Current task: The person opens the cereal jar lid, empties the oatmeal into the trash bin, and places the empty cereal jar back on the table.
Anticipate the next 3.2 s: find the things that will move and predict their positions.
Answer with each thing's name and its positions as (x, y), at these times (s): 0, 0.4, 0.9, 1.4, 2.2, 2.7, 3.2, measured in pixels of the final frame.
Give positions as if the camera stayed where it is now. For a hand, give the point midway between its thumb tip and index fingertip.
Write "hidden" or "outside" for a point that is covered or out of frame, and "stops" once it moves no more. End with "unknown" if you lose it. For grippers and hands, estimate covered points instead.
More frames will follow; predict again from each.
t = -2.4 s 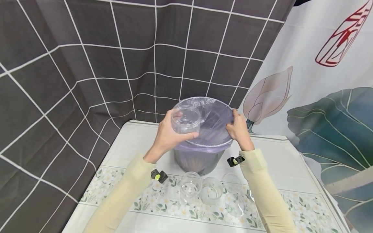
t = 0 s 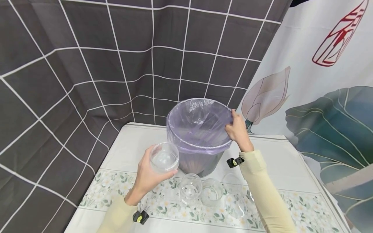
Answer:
clear plastic cereal jar: (164, 159) (164, 168) (164, 178) (168, 185) (168, 188) stops
left hand: (169, 159) (168, 169) (168, 178) (170, 187) (170, 190) stops

